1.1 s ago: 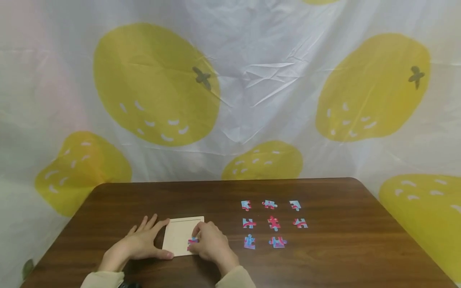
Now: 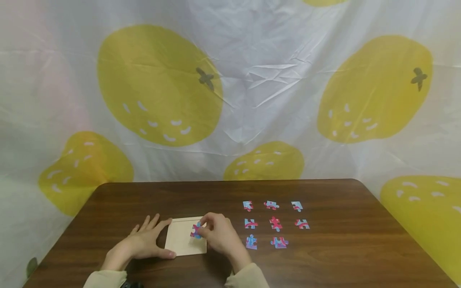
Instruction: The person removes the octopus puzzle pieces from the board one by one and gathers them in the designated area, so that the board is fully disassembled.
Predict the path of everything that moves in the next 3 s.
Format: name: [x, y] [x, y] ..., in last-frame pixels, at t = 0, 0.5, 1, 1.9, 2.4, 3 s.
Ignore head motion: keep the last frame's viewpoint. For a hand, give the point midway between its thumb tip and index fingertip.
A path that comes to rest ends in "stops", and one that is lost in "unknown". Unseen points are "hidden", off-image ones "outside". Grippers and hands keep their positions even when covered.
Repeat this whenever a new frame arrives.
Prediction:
purple and blue corner puzzle piece: [197, 231] [209, 221] [216, 213] [258, 207] [289, 222] [310, 237]
right hand: [202, 224] [214, 214] [222, 206] [261, 200] [289, 215] [308, 230]

